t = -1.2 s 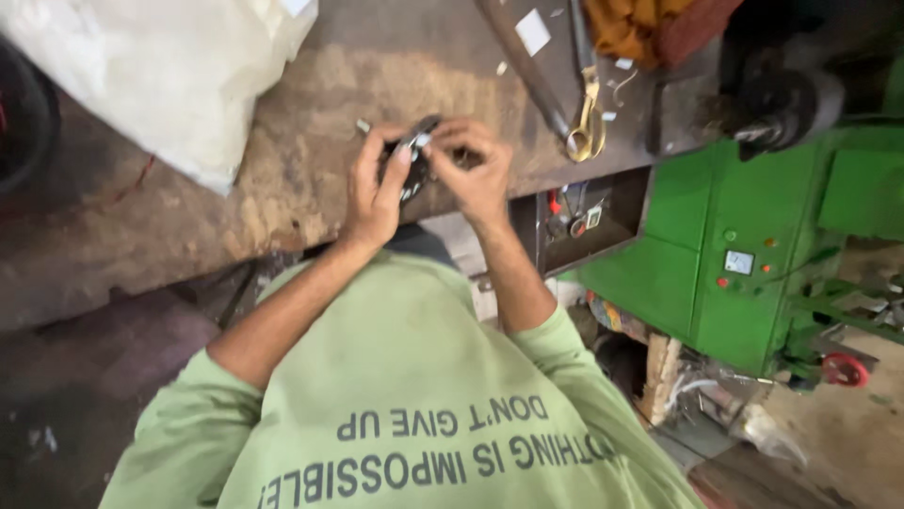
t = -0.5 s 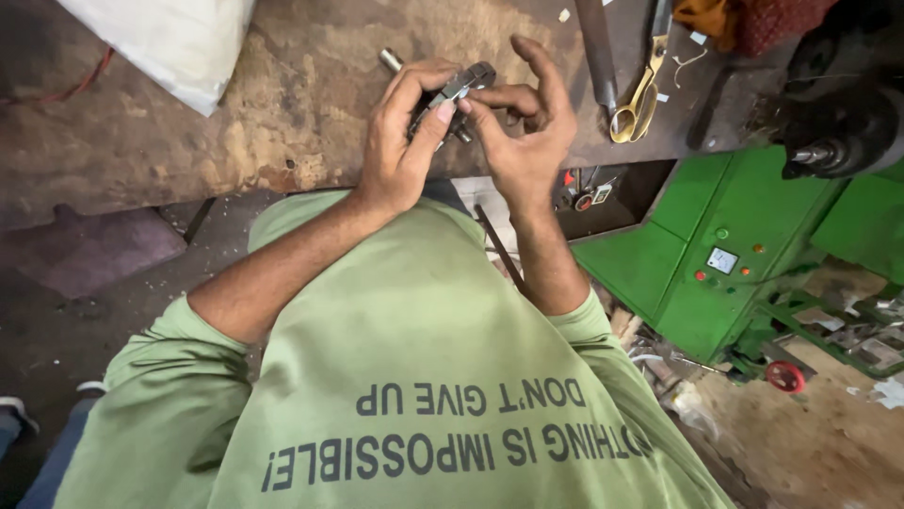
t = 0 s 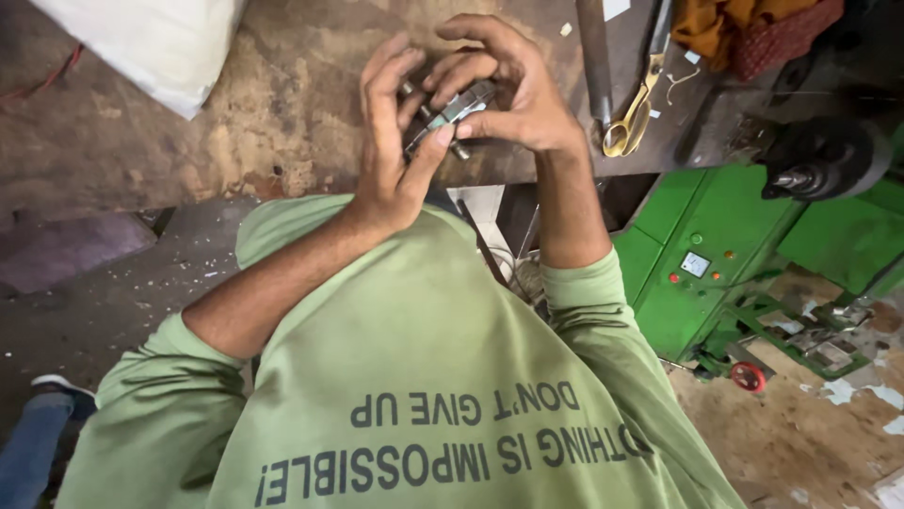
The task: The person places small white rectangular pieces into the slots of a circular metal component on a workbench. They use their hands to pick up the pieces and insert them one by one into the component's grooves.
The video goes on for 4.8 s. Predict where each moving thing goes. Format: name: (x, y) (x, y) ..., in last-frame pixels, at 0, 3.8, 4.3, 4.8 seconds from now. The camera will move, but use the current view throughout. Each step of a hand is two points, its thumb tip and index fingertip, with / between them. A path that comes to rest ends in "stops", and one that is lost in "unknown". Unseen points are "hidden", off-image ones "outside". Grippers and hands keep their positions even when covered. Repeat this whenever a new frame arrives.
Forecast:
circular slotted metal component with shaft: (448, 116) (509, 100) (500, 122) (482, 130)
small white rectangular piece: hidden hidden outside (504, 118)
left hand: (444, 128)/(413, 64) (489, 29)/(485, 12) (505, 111)/(500, 76) (486, 112)/(486, 99)
right hand: (456, 136)/(448, 28) outside outside (506, 136)/(513, 123)

